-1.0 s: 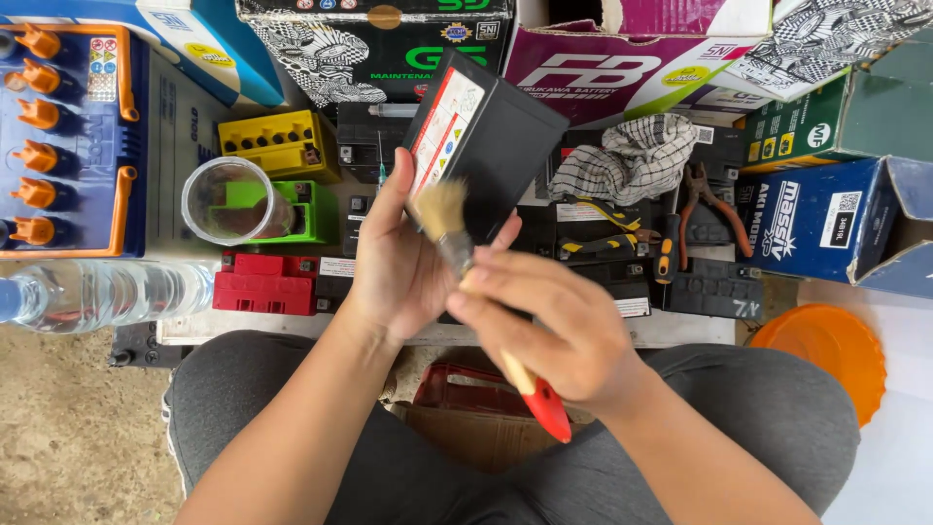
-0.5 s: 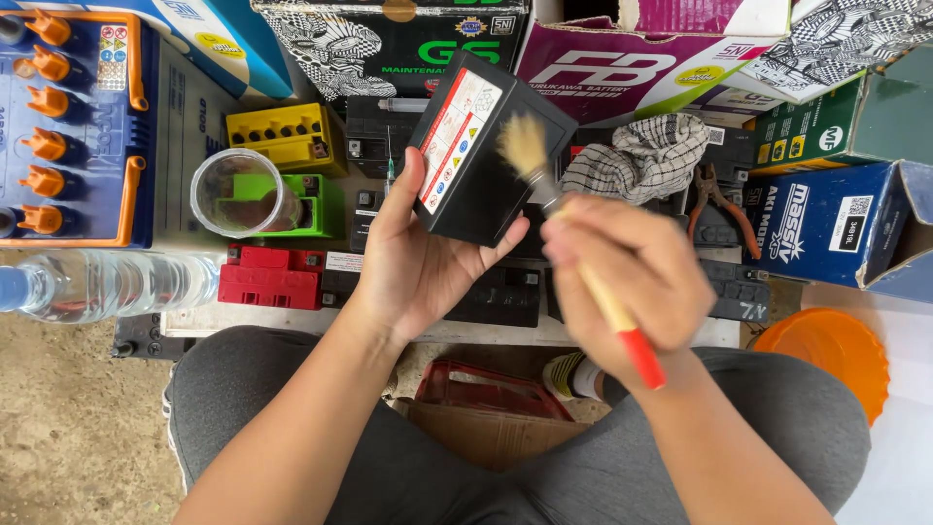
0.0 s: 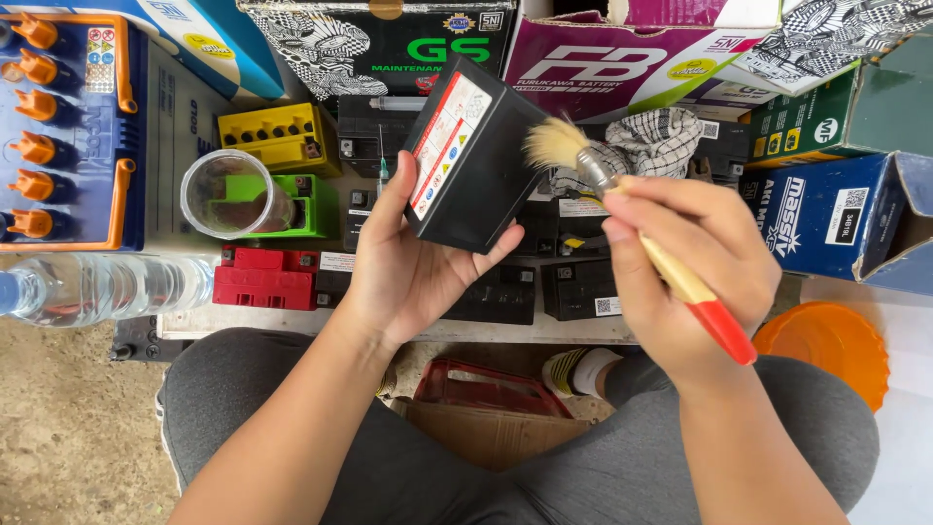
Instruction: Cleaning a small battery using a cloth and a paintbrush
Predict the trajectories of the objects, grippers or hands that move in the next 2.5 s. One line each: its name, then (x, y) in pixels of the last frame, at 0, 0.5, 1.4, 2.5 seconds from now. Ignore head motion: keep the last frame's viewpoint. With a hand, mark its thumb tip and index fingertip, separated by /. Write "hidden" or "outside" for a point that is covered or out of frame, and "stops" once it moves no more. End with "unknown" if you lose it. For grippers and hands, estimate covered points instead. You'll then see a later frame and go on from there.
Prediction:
small black battery with red and white label: (478, 155) (476, 152) (479, 154) (498, 126)
wooden paintbrush with red tip: (649, 245) (566, 311) (615, 263) (816, 215)
left hand: (404, 157)/(479, 154) (399, 156)/(475, 154) (406, 156)/(482, 150) (463, 146)/(463, 124)
right hand: (620, 216)/(614, 203) (523, 307)/(510, 298) (573, 246)/(571, 232) (811, 186)/(799, 114)

